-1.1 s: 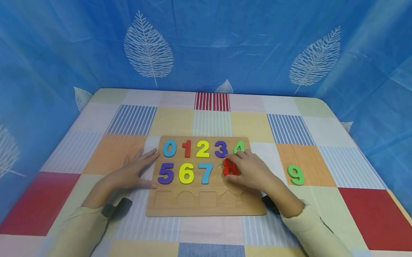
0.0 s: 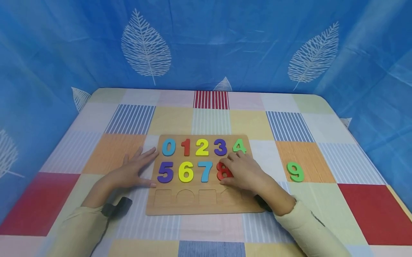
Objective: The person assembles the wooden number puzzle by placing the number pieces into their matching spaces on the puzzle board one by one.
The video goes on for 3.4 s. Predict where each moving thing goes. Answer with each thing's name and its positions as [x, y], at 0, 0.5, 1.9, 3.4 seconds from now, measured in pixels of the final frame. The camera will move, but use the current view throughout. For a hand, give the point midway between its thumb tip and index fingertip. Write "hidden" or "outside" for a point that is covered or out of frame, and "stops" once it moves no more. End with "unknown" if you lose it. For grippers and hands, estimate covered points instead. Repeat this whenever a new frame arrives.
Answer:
green number 9 piece: [295, 172] [295, 172] [295, 172] [244, 172]
right hand: [222, 173] [237, 173] [293, 173] [241, 175]

